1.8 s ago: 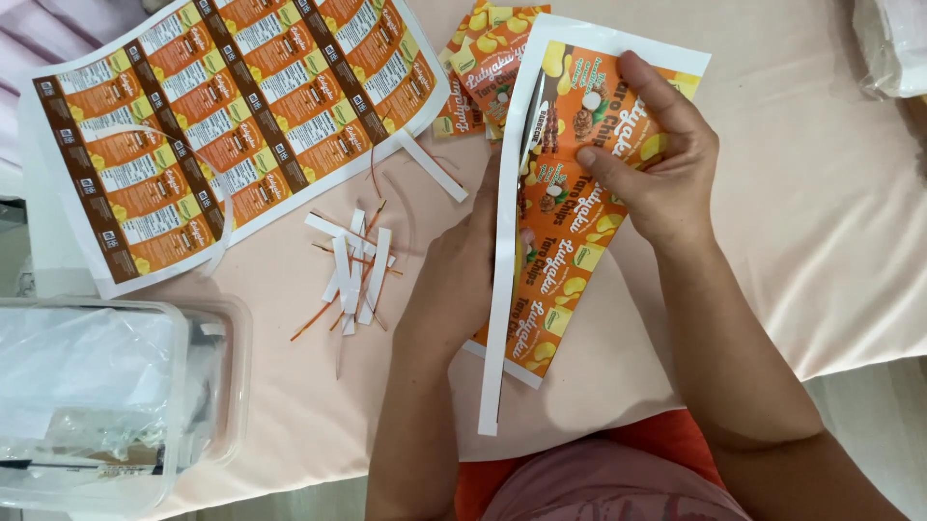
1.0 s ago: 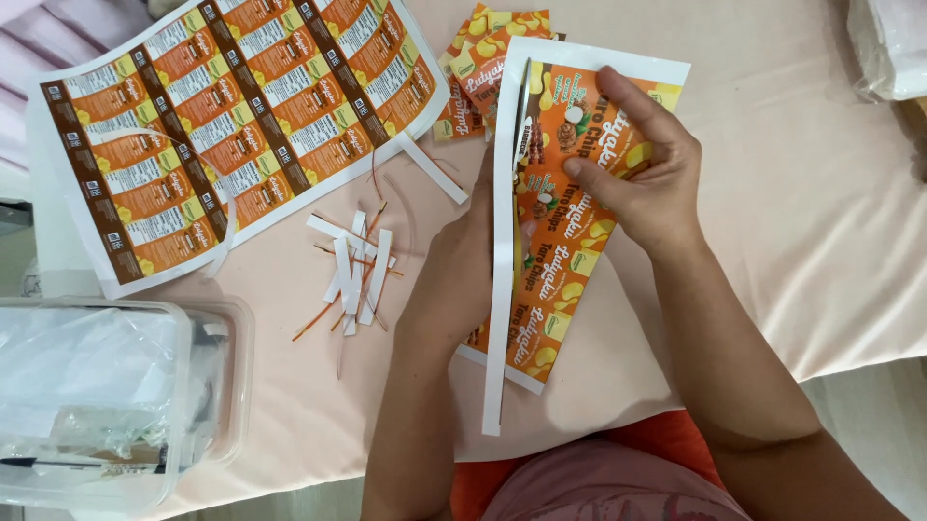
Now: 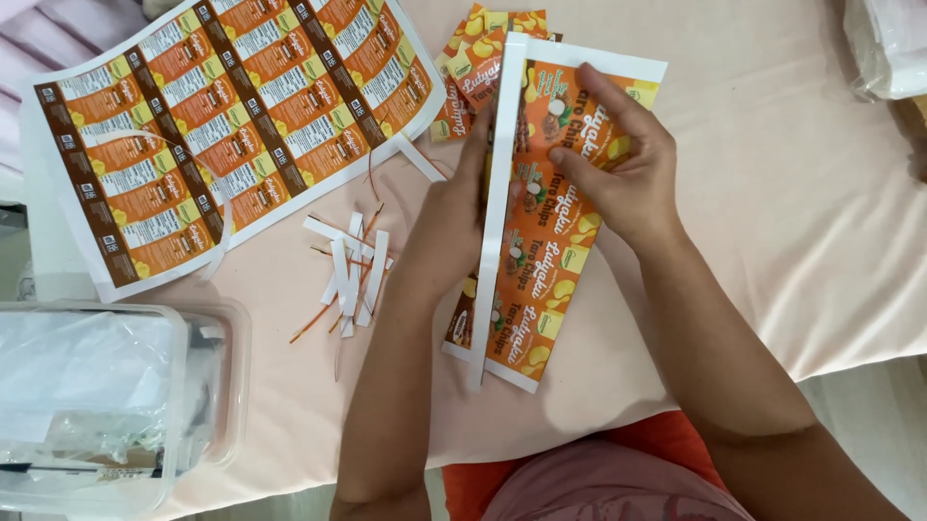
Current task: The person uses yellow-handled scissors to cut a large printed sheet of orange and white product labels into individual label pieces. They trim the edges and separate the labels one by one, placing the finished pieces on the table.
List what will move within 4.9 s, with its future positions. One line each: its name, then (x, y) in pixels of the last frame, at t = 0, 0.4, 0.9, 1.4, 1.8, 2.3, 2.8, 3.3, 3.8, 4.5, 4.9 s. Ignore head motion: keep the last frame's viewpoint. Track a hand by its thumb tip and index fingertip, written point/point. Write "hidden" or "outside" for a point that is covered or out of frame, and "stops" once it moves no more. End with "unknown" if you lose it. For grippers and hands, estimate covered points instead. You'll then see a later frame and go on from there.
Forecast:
yellow-handled scissors: (490, 145) (386, 144) (352, 172) (391, 179) (501, 203) (544, 216) (543, 215) stops
strip of orange taro chips labels: (550, 210) (622, 95) (640, 64) (614, 116) (712, 93) (716, 109) (718, 112) (719, 111) stops
long white paper trimming: (495, 217) (427, 232) (408, 239) (388, 248) stops
left hand: (515, 191)/(482, 95) (410, 170)/(364, 114) (399, 180)/(336, 143) (453, 186)/(392, 150) (533, 226)/(494, 163) (568, 245)/(534, 174) (565, 246)/(532, 175) (564, 245)/(531, 173) (564, 245)/(529, 171) (557, 242)/(527, 171) (554, 241)/(530, 173)
right hand: (555, 147)/(587, 72) (641, 114)/(775, 48) (743, 75)/(864, 73) (570, 148)/(579, 114) (578, 123)/(597, 112) (590, 126)/(606, 105) (591, 126)/(611, 100) (590, 125)/(603, 103) stops

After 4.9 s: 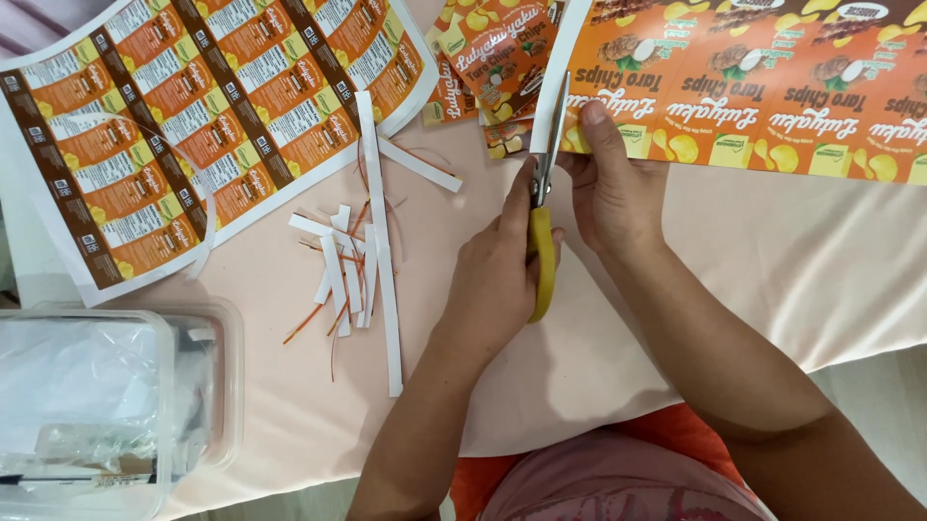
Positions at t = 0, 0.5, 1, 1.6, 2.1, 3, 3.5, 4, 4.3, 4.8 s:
yellow-handled scissors: (540, 203) (534, 198) (522, 197) (510, 200) (507, 196) (411, 168) (562, 225) (556, 214) stops
strip of orange taro chips labels: (747, 84) (743, 83) (731, 95) (715, 107) (708, 107) (646, 89) (737, 88) (707, 96) (705, 93) (711, 88)
short white paper trimming: (553, 80) (534, 80) (519, 95) (494, 127) (494, 129) (383, 140) stops
left hand: (558, 234)/(531, 161) (556, 229)/(525, 165) (543, 221)/(509, 163) (536, 217)/(484, 149) (526, 219)/(479, 156) (465, 187)/(413, 136) (582, 264)/(554, 186) (571, 247)/(539, 167) stops
right hand: (592, 108)/(612, 83) (572, 116)/(584, 97) (552, 135)/(572, 103) (519, 154)/(537, 126) (516, 155)/(534, 122) (553, 130)/(564, 132) (665, 78)/(650, 81) (618, 105)/(630, 87) stops

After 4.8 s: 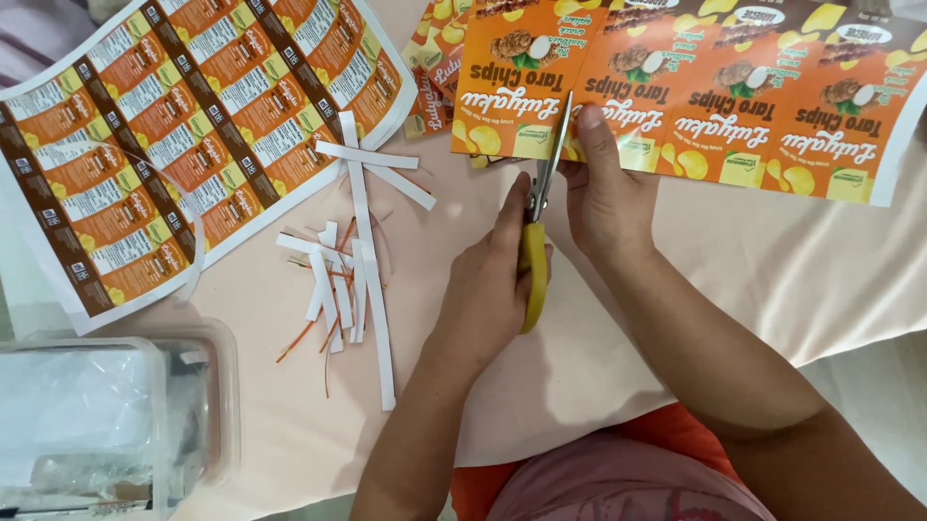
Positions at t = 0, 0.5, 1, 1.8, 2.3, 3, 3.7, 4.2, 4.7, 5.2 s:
yellow-handled scissors: (535, 217) (523, 210) (518, 210) (512, 215) (499, 219) (533, 147) (565, 198) (559, 197) (557, 197) (544, 192)
strip of orange taro chips labels: (681, 94) (662, 100) (654, 107) (629, 119) (672, 123) (717, 99) (765, 91) (755, 90) (766, 85) (742, 89)
single orange taro chips label: hidden hidden hidden (443, 138) (421, 167) (469, 136) stops
left hand: (547, 250)/(522, 179) (545, 243)/(514, 181) (539, 240)/(513, 193) (528, 232)/(513, 238) (526, 224)/(508, 239) (559, 177)/(533, 114) (565, 245)/(547, 151) (566, 238)/(544, 151) (565, 235)/(546, 152) (563, 230)/(531, 147)
right hand: (588, 113)/(601, 92) (555, 131)/(569, 106) (545, 139)/(564, 108) (503, 155)/(530, 119) (489, 168)/(508, 142) (563, 121)/(570, 143) (629, 94)/(624, 77) (616, 97)/(629, 73) (610, 99)/(624, 78) (574, 117)/(581, 90)

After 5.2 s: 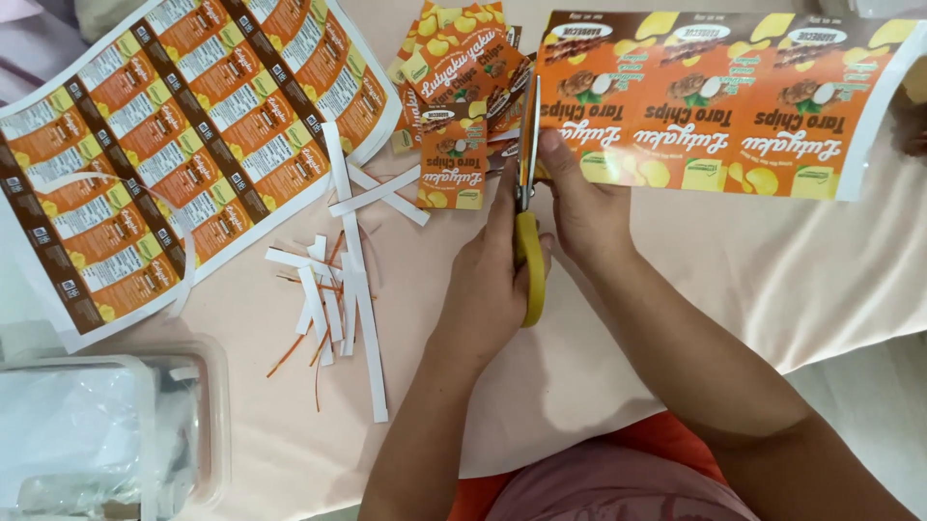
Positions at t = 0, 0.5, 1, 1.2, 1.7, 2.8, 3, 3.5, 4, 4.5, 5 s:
yellow-handled scissors: (526, 205) (519, 205) (504, 200) (491, 201) (489, 204) (408, 197) (413, 191) (504, 212) (530, 217) (530, 216) (386, 208)
strip of orange taro chips labels: (713, 104) (705, 108) (688, 117) (666, 120) (668, 127) (652, 138) (627, 110) (658, 63) (612, 92) (610, 90) (529, 108)
left hand: (545, 243)/(512, 161) (531, 247)/(501, 163) (526, 240)/(486, 157) (516, 238)/(466, 154) (518, 239)/(465, 157) (460, 202)/(413, 164) (464, 204)/(405, 162) (534, 246)/(504, 180) (547, 253)/(509, 174) (545, 254)/(511, 171) (451, 203)/(394, 174)
right hand: (552, 133)/(560, 106) (541, 137)/(551, 114) (520, 157)/(528, 138) (506, 168)/(517, 140) (504, 170)/(511, 146) (473, 174)/(491, 156) (487, 177)/(502, 164) (617, 91)/(607, 99) (577, 126)/(561, 137) (575, 126)/(558, 135) (494, 178)/(501, 163)

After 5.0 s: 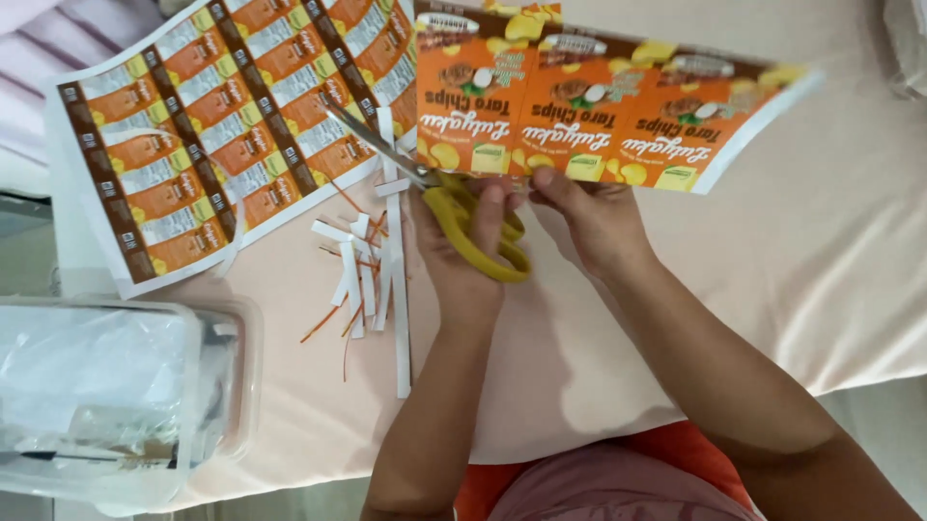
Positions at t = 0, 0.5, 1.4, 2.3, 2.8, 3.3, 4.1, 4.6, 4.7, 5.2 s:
yellow-handled scissors: (435, 188) (393, 189) (452, 230) (560, 209) (564, 210) (562, 207) (561, 206) (553, 200) stops
strip of orange taro chips labels: (582, 104) (529, 131) (508, 119) (578, 69) (576, 70) (572, 71) (581, 66) (537, 84) stops
left hand: (497, 188)/(446, 156) (450, 180)/(404, 158) (499, 230)/(422, 157) (572, 245)/(540, 167) (580, 248)/(548, 170) (576, 249)/(551, 170) (570, 248)/(556, 176) (569, 238)/(542, 170) stops
right hand: (539, 169)/(547, 156) (505, 206)/(502, 190) (602, 135)/(640, 80) (616, 133)/(673, 67) (612, 133)/(692, 57) (618, 134)/(694, 54) (617, 130)/(695, 49) (579, 159)/(651, 55) stops

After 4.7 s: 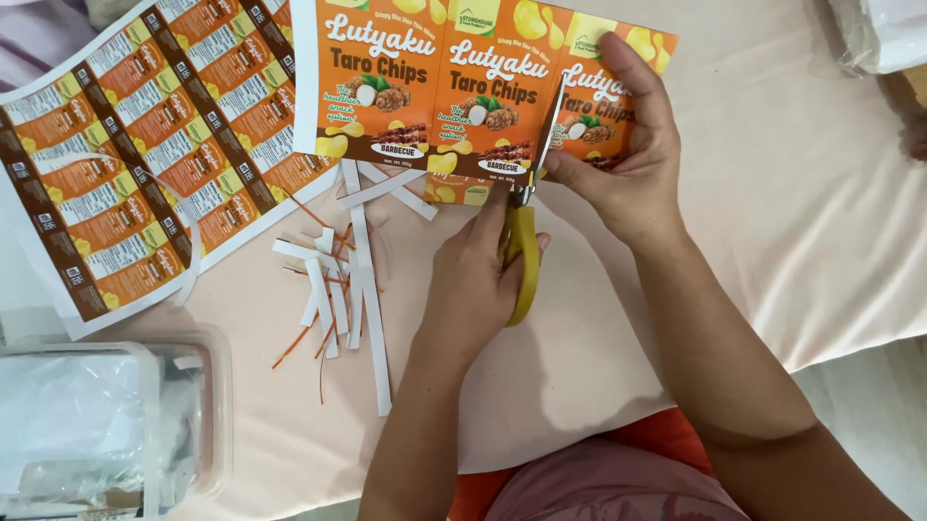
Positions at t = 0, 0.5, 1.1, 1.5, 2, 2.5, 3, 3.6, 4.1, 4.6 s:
yellow-handled scissors: (523, 203) (523, 201) (513, 203) (505, 193) (495, 192) (497, 193) (425, 185) (339, 193) (331, 194) (357, 196)
strip of orange taro chips labels: (487, 90) (486, 93) (443, 130) (415, 155) (415, 155) (415, 155) (415, 155) (415, 155) (443, 239) (631, 81)
single orange taro chips label: hidden hidden (571, 120) (559, 123) (540, 133) (545, 133) (540, 143) (481, 64) stops
left hand: (542, 241)/(508, 172) (540, 243)/(507, 176) (532, 238)/(511, 208) (529, 235)/(492, 162) (524, 228)/(487, 163) (528, 231)/(494, 159) (469, 210)/(434, 151) (376, 184)/(334, 154) (373, 187)/(328, 158) (417, 191)/(345, 156)
right hand: (545, 157)/(610, 48) (544, 156)/(608, 48) (518, 176)/(558, 77) (514, 182)/(544, 87) (508, 185)/(523, 98) (513, 182)/(535, 85) (546, 167)/(559, 73) (536, 125)/(548, 84) (525, 204)/(517, 187) (569, 142)/(574, 130)

